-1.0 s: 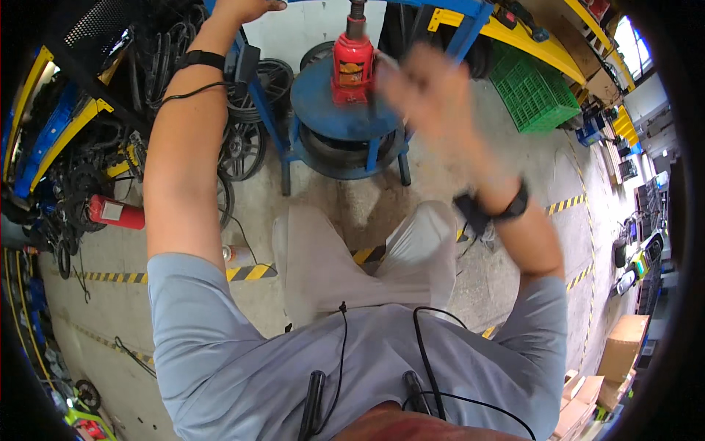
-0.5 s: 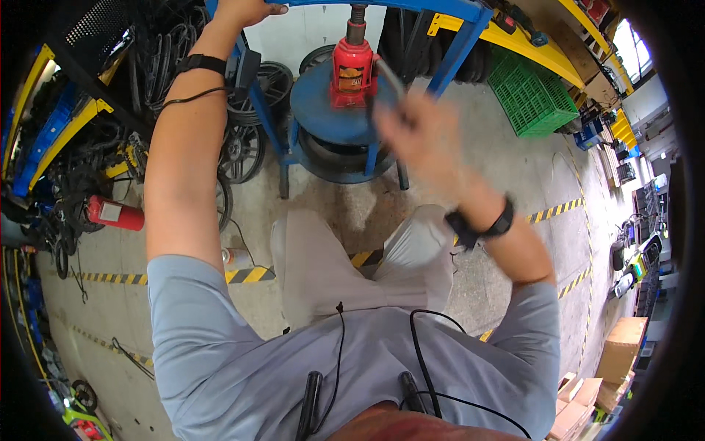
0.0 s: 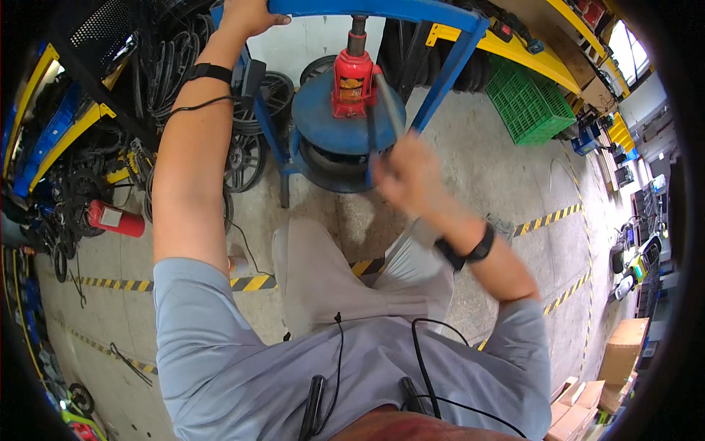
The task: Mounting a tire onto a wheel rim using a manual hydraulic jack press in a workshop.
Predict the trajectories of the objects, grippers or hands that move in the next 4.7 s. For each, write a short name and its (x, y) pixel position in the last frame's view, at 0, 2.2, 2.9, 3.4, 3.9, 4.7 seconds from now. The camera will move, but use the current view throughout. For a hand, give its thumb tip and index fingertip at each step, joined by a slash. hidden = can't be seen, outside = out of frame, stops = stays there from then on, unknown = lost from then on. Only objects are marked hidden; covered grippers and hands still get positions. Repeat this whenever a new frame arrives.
gray metal jack handle bar: (393, 115) (420, 64) (391, 145) (395, 141) (403, 139) (424, 60)
left hand: (292, 21)/outside (277, 18)/outside (292, 13)/outside (293, 14)/outside (284, 16)/outside (293, 16)/outside
right hand: (380, 159)/(399, 165) (400, 56)/(412, 61) (369, 189)/(382, 196) (379, 187)/(391, 191) (390, 183)/(398, 183) (445, 34)/(448, 38)

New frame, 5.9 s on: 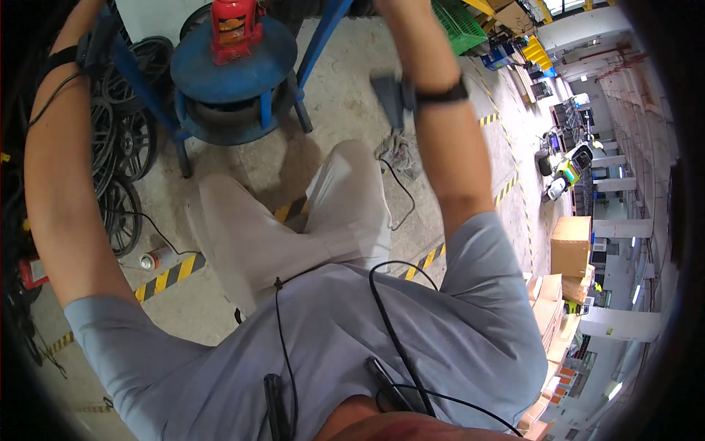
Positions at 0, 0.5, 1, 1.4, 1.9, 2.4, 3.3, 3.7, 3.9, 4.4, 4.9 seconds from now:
gray metal jack handle bar: hidden hidden (290, 31) (284, 69) (290, 73) (282, 62) (282, 42) (282, 33) (295, 16) outside outside
right hand: outside outside (314, 33)/(322, 46) (289, 138)/(302, 142) (290, 141)/(305, 145) (288, 122)/(303, 125) outside/(335, 11) (301, 52)/(321, 61) (323, 20)/(332, 32) outside outside

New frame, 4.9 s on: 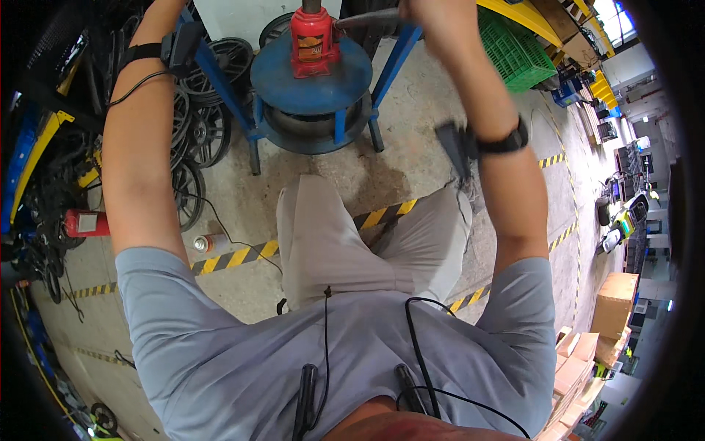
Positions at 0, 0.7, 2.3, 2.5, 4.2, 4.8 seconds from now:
gray metal jack handle bar: (379, 17) (374, 39) (365, 99) (365, 47) (360, 97) (355, 99)
right hand: outside (401, 36)/(406, 43) (362, 165)/(372, 174) (397, 52)/(407, 67) (350, 167)/(364, 174) (341, 175)/(351, 175)

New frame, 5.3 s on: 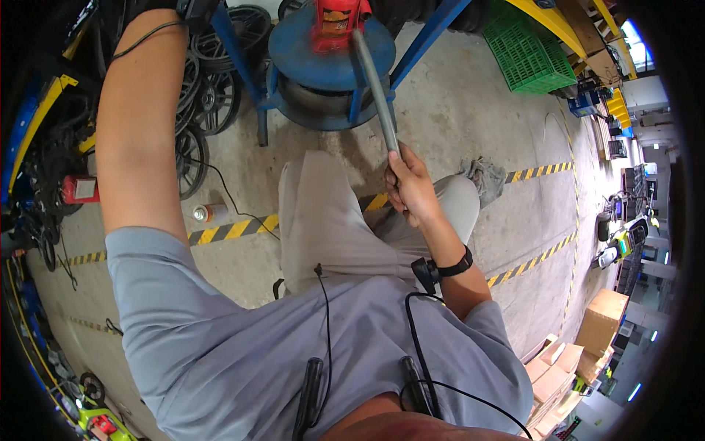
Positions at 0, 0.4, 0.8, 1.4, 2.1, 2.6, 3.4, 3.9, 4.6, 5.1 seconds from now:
gray metal jack handle bar: (381, 106) (368, 119) (365, 119) (359, 122) (362, 121) (365, 124) (362, 130) (397, 122) (374, 123) (372, 114)
right hand: (389, 151)/(383, 144) (382, 158)/(376, 155) (373, 159)/(371, 153) (377, 144)/(372, 162) (368, 145)/(362, 147) (369, 154)/(365, 161) (375, 167)/(373, 172) (414, 154)/(408, 164) (399, 148)/(378, 151) (381, 165)/(384, 153)

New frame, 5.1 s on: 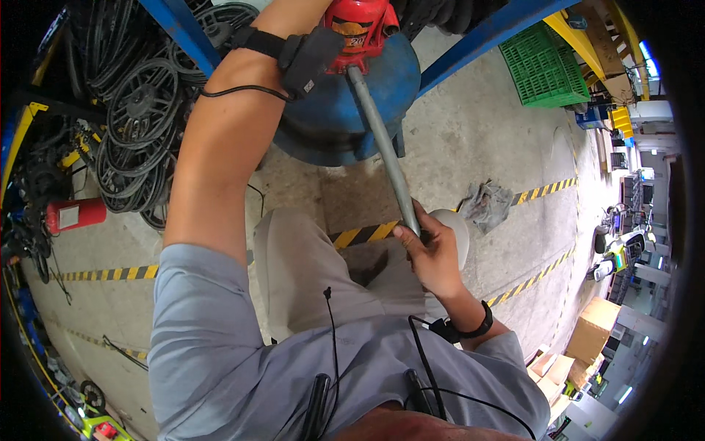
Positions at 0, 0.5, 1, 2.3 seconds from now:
gray metal jack handle bar: (390, 161) (393, 154) (402, 142) (407, 127)
right hand: (398, 229)/(401, 210) (421, 236)/(427, 206) (444, 213)/(446, 186) (450, 186)/(447, 161)

